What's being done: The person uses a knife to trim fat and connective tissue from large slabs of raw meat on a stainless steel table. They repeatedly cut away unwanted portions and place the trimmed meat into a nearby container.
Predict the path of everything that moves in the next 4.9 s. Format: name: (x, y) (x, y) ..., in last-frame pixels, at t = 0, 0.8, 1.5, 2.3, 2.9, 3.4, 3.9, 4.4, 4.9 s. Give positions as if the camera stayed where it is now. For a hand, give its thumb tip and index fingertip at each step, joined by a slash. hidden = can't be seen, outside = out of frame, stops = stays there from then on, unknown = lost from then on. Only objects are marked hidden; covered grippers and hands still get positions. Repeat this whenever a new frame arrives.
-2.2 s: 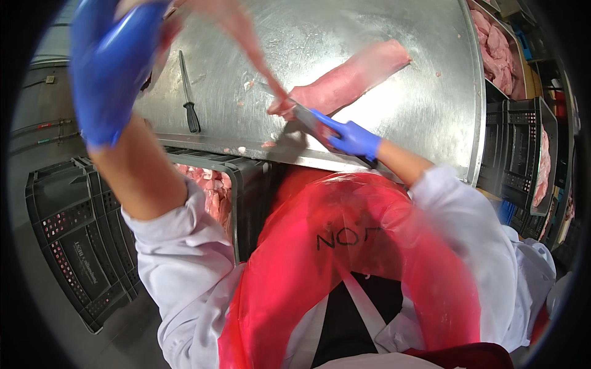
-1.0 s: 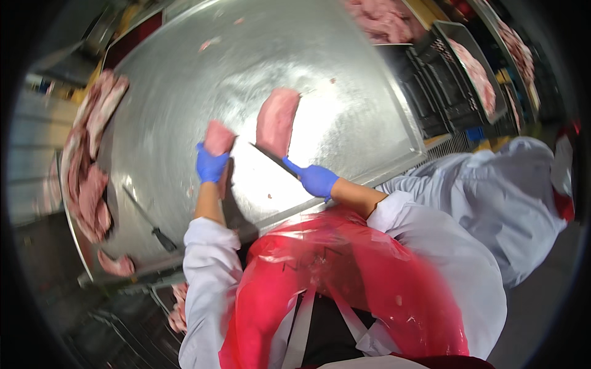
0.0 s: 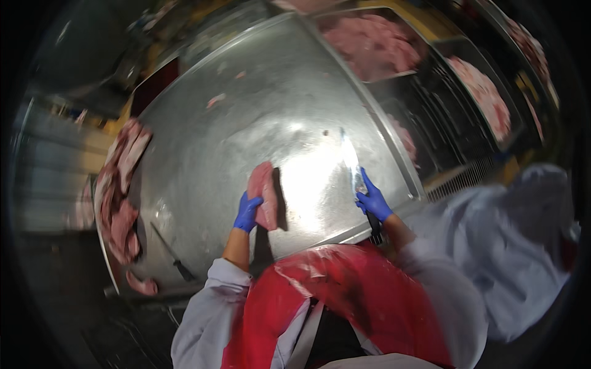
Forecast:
large black-handled knife: (358, 183) (303, 163) (318, 166) (312, 163) (332, 169) (312, 157) (315, 142) (308, 148) (273, 158)
long pork loin with fat cap: (132, 159) (132, 159) (148, 134) (203, 188) (238, 195) (253, 163) (240, 162) (251, 149) (251, 150)
left hand: (264, 192)/(261, 180) (175, 165)/(165, 163) (150, 145)/(144, 139) (243, 211)/(235, 191) (234, 169)/(231, 158) (263, 141)/(240, 121) (226, 144)/(231, 137) (252, 138)/(234, 123) (254, 162)/(241, 142)
right hand: (359, 196)/(364, 170) (304, 177)/(314, 151) (312, 188)/(321, 165) (308, 172)/(314, 162) (328, 182)/(329, 172) (312, 169)/(316, 149) (309, 150)/(318, 131) (303, 152)/(312, 131) (269, 161)/(272, 139)

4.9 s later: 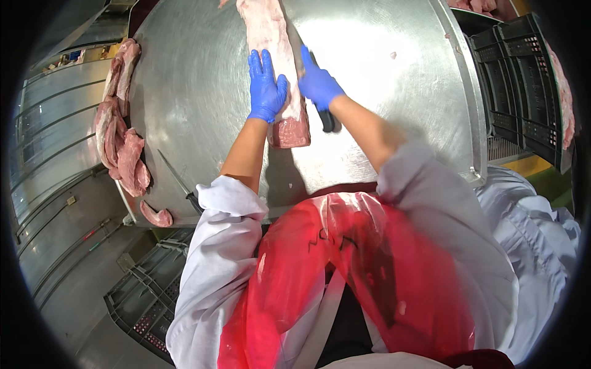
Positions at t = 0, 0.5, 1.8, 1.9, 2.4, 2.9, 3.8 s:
large black-handled knife: (309, 74) (317, 121) (301, 78) (276, 88) (327, 186) (325, 127) (288, 54)
long pork loin with fat cap: (279, 66) (281, 71) (282, 116) (282, 123) (252, 175) stops
strip of meat trimming: hidden hidden (260, 122) (258, 125) (216, 218) (219, 302) hidden
left hand: (282, 78)/(264, 52) (285, 70)/(266, 47) (241, 83)/(244, 84) (232, 87)/(236, 86) (167, 206)/(173, 197) (201, 322)/(206, 321) (314, 121)/(284, 109)
right hand: (303, 79)/(308, 48) (320, 128)/(319, 95) (306, 90)/(299, 55) (288, 101)/(273, 71) (334, 189)/(304, 174) (338, 142)/(316, 106) (308, 61)/(285, 36)

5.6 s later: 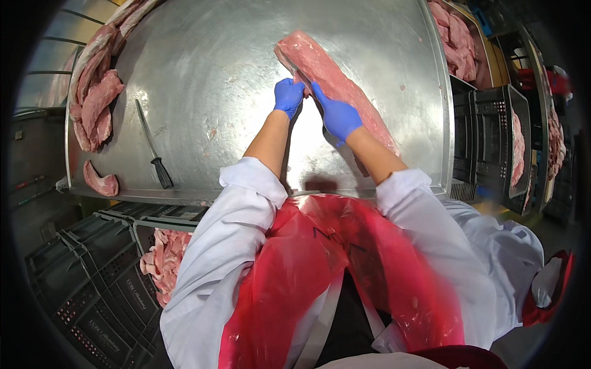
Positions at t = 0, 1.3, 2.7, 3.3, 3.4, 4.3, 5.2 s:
large black-handled knife: (316, 97) (301, 63) (438, 148) (424, 157) (421, 158) (410, 108) (376, 126)
long pork loin with fat cap: (342, 94) (337, 113) (337, 100) (323, 91) (319, 89) (316, 84) (326, 85)
left hand: (302, 86)/(304, 90) (327, 76)/(327, 79) (334, 106)/(338, 90) (345, 104)/(355, 81) (351, 97)/(354, 81) (390, 87)/(384, 85) (383, 57)/(380, 59)
right hand: (335, 117)/(319, 86) (297, 131)/(302, 115) (426, 154)/(447, 147) (412, 165)/(434, 156) (414, 161)/(436, 153) (406, 111)/(424, 99) (374, 124)/(379, 98)

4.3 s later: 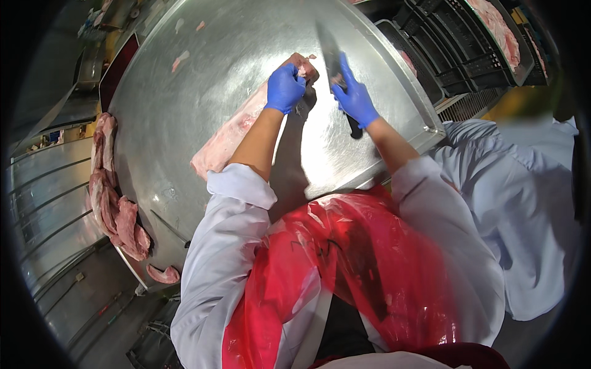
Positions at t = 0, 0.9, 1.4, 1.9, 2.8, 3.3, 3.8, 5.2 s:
large black-handled knife: (336, 78) (315, 122) (299, 130) (265, 128) (243, 168) (216, 179) (238, 189) (292, 113)
long pork loin with fat cap: (251, 118) (263, 109) (255, 111) (255, 111) (255, 111) (255, 111) (255, 111) (250, 117)
long strip of fatty trimming: hidden (271, 73) (255, 74) (229, 89) (164, 180) hidden hidden hidden
left hand: (304, 74)/(299, 76) (270, 59)/(271, 62) (245, 50)/(248, 50) (218, 47)/(220, 49) (76, 131)/(81, 127) unknown
right hand: (333, 85)/(344, 57) (310, 123)/(300, 94) (303, 135)/(291, 109) (264, 133)/(249, 108) (245, 172)/(232, 154) (222, 179)/(206, 160) (245, 198)/(226, 177) (295, 120)/(292, 87)

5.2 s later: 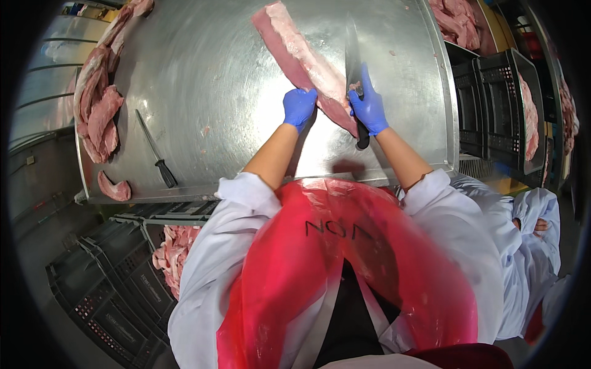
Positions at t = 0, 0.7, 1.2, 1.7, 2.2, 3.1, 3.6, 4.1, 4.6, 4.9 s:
large black-handled knife: (355, 85) (322, 94) (339, 110) (335, 90) (359, 91) (412, 96) (422, 86) (402, 66) (379, 100) (374, 121)
long pork loin with fat cap: (305, 66) (310, 67) (309, 67) (309, 67) (309, 67) (334, 75) (340, 71) (364, 78) (353, 74) (353, 74)
small meat scrap: hidden hidden (316, 94) (162, 223) hidden hidden hidden hidden hidden hidden
left hand: (314, 92)/(314, 100) (309, 93)/(311, 99) (313, 94)/(314, 102) (170, 234)/(168, 236) (176, 176)/(158, 159) (304, 99)/(296, 69) (395, 69)/(391, 61) (391, 56)/(390, 58) (384, 14)/(375, 10) (381, 2)/(372, 1)
right hand: (354, 92)/(368, 65) (343, 110)/(320, 88) (363, 124)/(342, 102) (357, 120)/(345, 88) (348, 107)/(368, 86) (409, 88)/(431, 77) (418, 83)/(436, 73) (394, 77)/(413, 62) (376, 103)/(394, 82) (373, 132)/(388, 108)

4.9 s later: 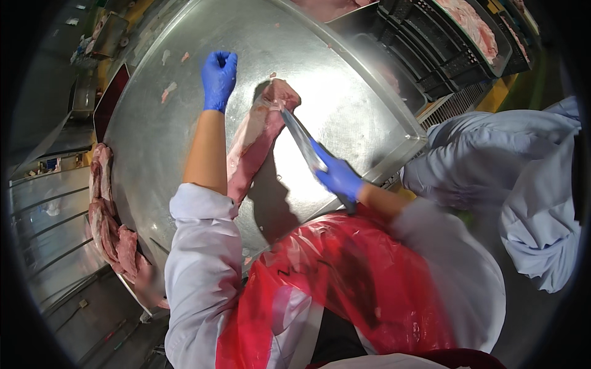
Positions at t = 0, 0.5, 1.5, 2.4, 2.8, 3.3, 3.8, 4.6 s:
large black-handled knife: (312, 155) (307, 103) (295, 152) (308, 126) (314, 103) (267, 124) (267, 156) (258, 190)
long pork loin with fat cap: (256, 140) (266, 130) (258, 142) (239, 161) (239, 161) (248, 153) stops
flap of fatty trimming: hidden hidden (257, 97) (227, 153) (227, 153) (241, 137) (237, 135) (195, 165)
left hand: (238, 54)/(233, 58) (268, 96)/(267, 100) (252, 84)/(255, 86) (135, 166)/(138, 170) (38, 234)/(38, 238) (239, 145)/(231, 130) (232, 117)/(231, 108) (172, 139)/(171, 132)
right hand: (318, 165)/(318, 134) (306, 106)/(313, 78) (292, 150)/(284, 121) (323, 150)/(318, 122) (320, 126)/(320, 98) (267, 131)/(262, 104) (260, 156)/(251, 133) (258, 193)/(247, 171)

